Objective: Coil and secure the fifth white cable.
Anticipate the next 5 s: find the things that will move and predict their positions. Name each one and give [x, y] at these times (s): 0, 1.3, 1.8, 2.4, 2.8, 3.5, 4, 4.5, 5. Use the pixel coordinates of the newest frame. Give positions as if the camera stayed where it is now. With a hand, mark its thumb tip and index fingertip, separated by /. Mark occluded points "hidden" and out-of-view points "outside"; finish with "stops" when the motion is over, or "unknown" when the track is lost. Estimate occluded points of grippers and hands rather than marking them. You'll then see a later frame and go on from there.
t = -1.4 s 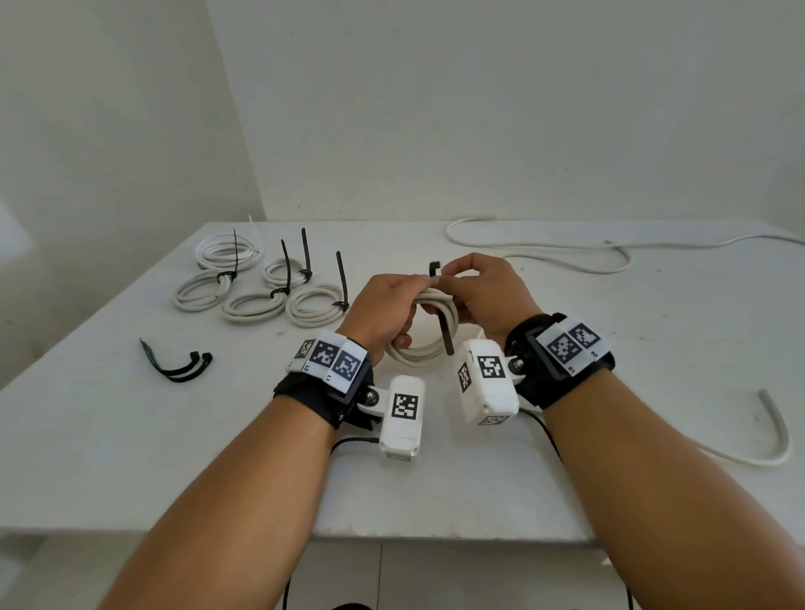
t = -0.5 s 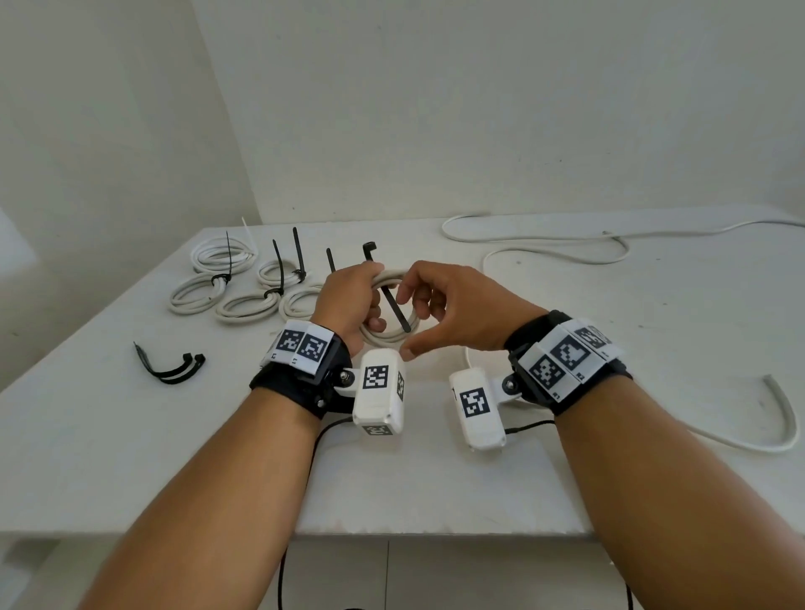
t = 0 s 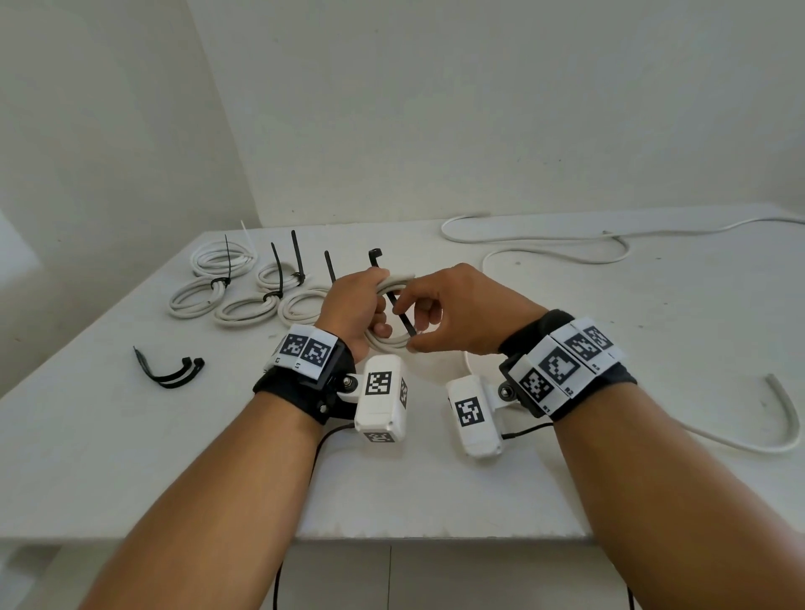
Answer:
coiled white cable: [391, 312] [405, 322] [403, 323] [399, 331] [394, 330] [402, 316] [427, 334] stops
black zip tie: [394, 297] [415, 283] [419, 283] [419, 293] [420, 296] [417, 286] [441, 285] [441, 273] [445, 255]
left hand: [384, 276]/[390, 291] [401, 271]/[412, 291] [405, 268]/[419, 285] [406, 276]/[418, 292] [408, 277]/[422, 291] [413, 267]/[427, 289] [429, 276]/[452, 304] [424, 264]/[438, 292] [444, 285]/[440, 295]
right hand: [408, 342]/[397, 317] [418, 262]/[414, 256] [429, 263]/[420, 265] [425, 273]/[417, 275] [427, 274]/[417, 279] [415, 270]/[422, 260] [447, 242]/[448, 259] [439, 237]/[432, 264] [434, 249]/[430, 273]

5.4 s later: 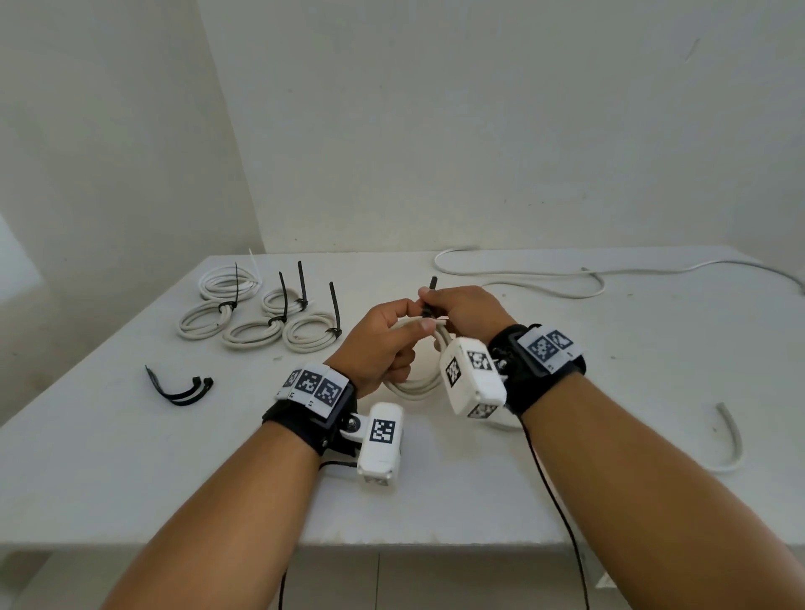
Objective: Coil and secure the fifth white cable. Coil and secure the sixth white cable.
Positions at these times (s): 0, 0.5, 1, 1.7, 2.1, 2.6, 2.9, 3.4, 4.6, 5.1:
coiled white cable: [419, 360] [400, 306] hidden hidden hidden hidden hidden hidden hidden hidden
black zip tie: [430, 299] [401, 274] [392, 268] hidden hidden hidden hidden hidden hidden [391, 277]
long white cable: [594, 273] [594, 273] [594, 273] [594, 273] [594, 273] [594, 272] [594, 271] [565, 285] [599, 342] [424, 326]
left hand: [429, 322]/[421, 328] [399, 293]/[413, 291] [379, 289]/[366, 269] [459, 256]/[442, 266] unknown
right hand: [423, 289]/[418, 314] [507, 344]/[552, 355] [517, 351]/[566, 340] [515, 349]/[568, 324] [507, 353]/[558, 329] [514, 357]/[557, 343] [504, 359]/[554, 337] [510, 352]/[554, 341] [401, 292]/[415, 332] [407, 336]/[403, 350]

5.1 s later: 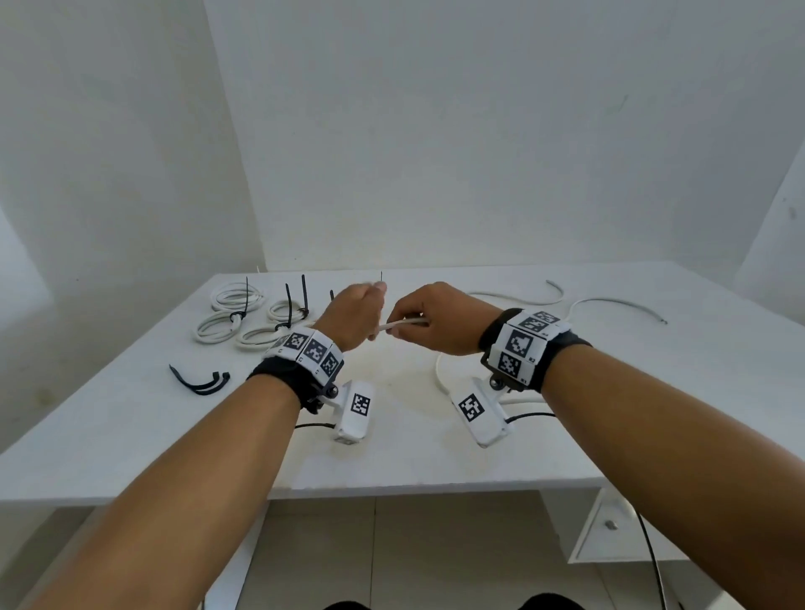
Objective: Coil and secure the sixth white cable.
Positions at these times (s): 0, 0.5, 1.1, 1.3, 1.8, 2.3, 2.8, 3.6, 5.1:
long white cable: [409, 322] [417, 278] [389, 331] [408, 329] [413, 287] [384, 290] [406, 326] [388, 280] [358, 340]
left hand: [379, 284]/[377, 317] [404, 277]/[390, 319] [389, 251]/[387, 288] [400, 289]/[390, 324] [396, 271]/[387, 315] [362, 223]/[381, 257] [406, 297]/[394, 329] [363, 218]/[375, 274] [407, 316]/[414, 320]
right hand: [396, 325]/[392, 337] [418, 271]/[422, 279] [387, 334]/[395, 343] [401, 332]/[399, 335] [422, 276]/[426, 292] [393, 318]/[392, 341] [407, 337]/[411, 338] [422, 292]/[408, 309] [374, 295]/[359, 296]

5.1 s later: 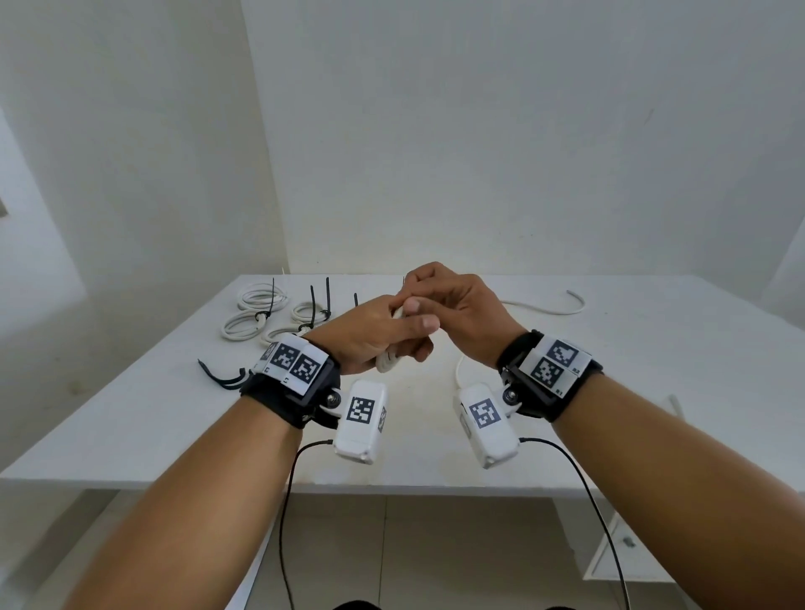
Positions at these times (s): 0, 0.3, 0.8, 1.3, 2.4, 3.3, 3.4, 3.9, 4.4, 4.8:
long white cable: [391, 340] [406, 336] [372, 332] [334, 337] [147, 384] [165, 375] [190, 367] [374, 352] [420, 342] [418, 359]
black zip tie: [228, 385] [228, 385] [228, 385] [228, 385] [230, 383] [259, 340] [284, 326] [412, 334] [424, 327] [428, 351]
left hand: [434, 319]/[440, 324] [416, 263]/[431, 313] [380, 281]/[363, 326] [333, 276]/[351, 319] [135, 346]/[123, 371] [153, 337]/[143, 362] [179, 330]/[170, 356] [373, 313]/[365, 339] [421, 310]/[413, 322] [428, 327]/[417, 337]
right hand: [404, 298]/[388, 298] [396, 290]/[388, 297] [373, 282]/[363, 289] [344, 285]/[334, 290] [232, 386]/[237, 386] [263, 340]/[266, 347] [295, 327]/[300, 337] [415, 333]/[416, 335] [433, 308]/[435, 301] [433, 319]/[438, 315]

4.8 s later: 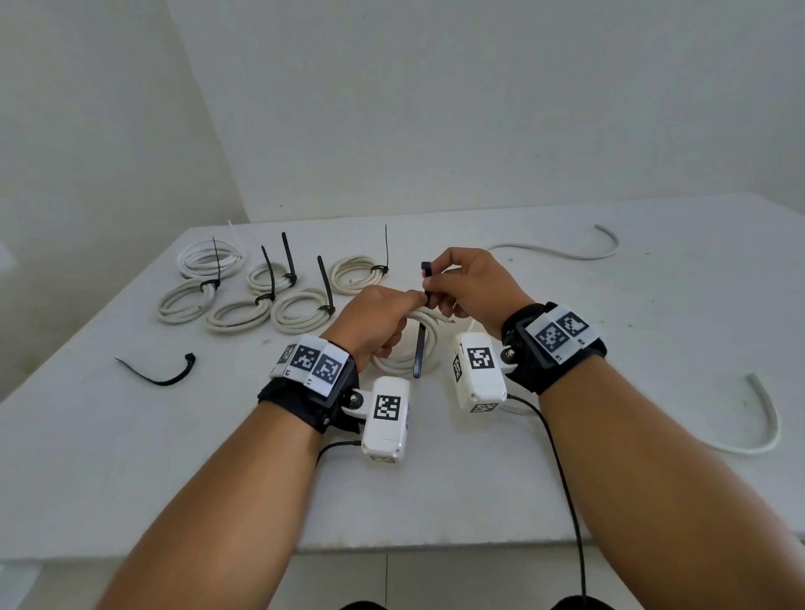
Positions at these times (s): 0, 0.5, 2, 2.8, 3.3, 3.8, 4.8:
long white cable: [409, 342] [380, 310] [393, 316] [398, 324] [397, 325] [393, 321] [390, 316]
black zip tie: [423, 319] [379, 296] [393, 305] [404, 309] [405, 316] [406, 285] [407, 291]
left hand: [421, 297]/[406, 314] [368, 271]/[374, 277] [387, 264]/[397, 282] [394, 272]/[404, 287] [391, 277]/[405, 291] [389, 272]/[394, 288] [383, 264]/[383, 281]
right hand: [426, 285]/[433, 281] [389, 325]/[408, 302] [406, 278]/[403, 278] [413, 283]/[407, 283] [409, 289]/[403, 293] [422, 257]/[422, 250] [417, 261]/[411, 260]

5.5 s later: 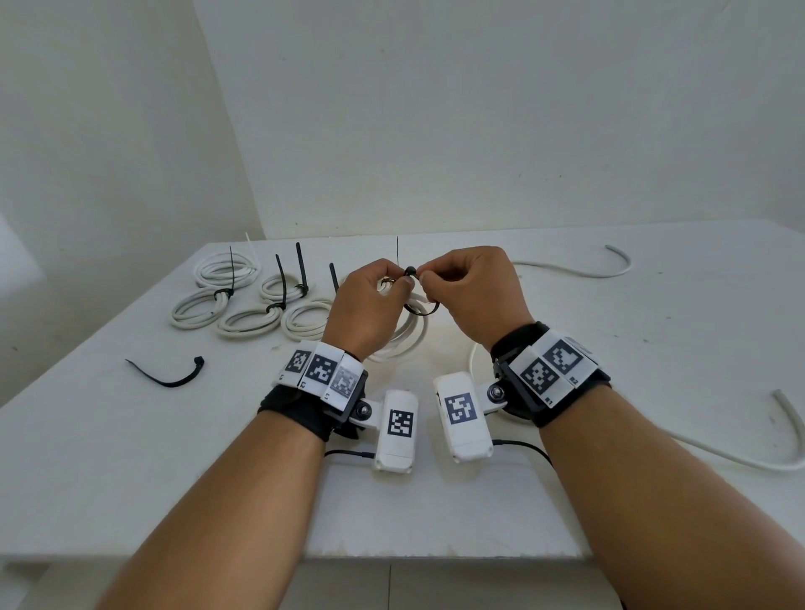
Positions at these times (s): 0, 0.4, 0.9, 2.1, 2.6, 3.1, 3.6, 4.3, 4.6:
long white cable: [400, 327] [400, 318] [397, 308] [396, 308] [411, 319] [424, 348] [429, 339] [388, 312] [377, 294]
black zip tie: [421, 297] [427, 296] [424, 288] [413, 280] [436, 296] [440, 284] [443, 282] [379, 265] [391, 257]
left hand: [405, 273]/[407, 283] [412, 273]/[415, 283] [414, 272]/[418, 283] [412, 269]/[420, 275] [429, 287]/[438, 291] [424, 286]/[441, 295] [437, 297]/[431, 307] [374, 264]/[386, 284] [383, 279]/[398, 278]
right hand: [427, 276]/[418, 276] [430, 275]/[450, 258] [428, 258]/[444, 255] [415, 275]/[434, 273] [434, 261]/[434, 282] [435, 259]/[431, 279] [433, 259]/[430, 287] [481, 272]/[487, 292] [568, 324]/[605, 318]

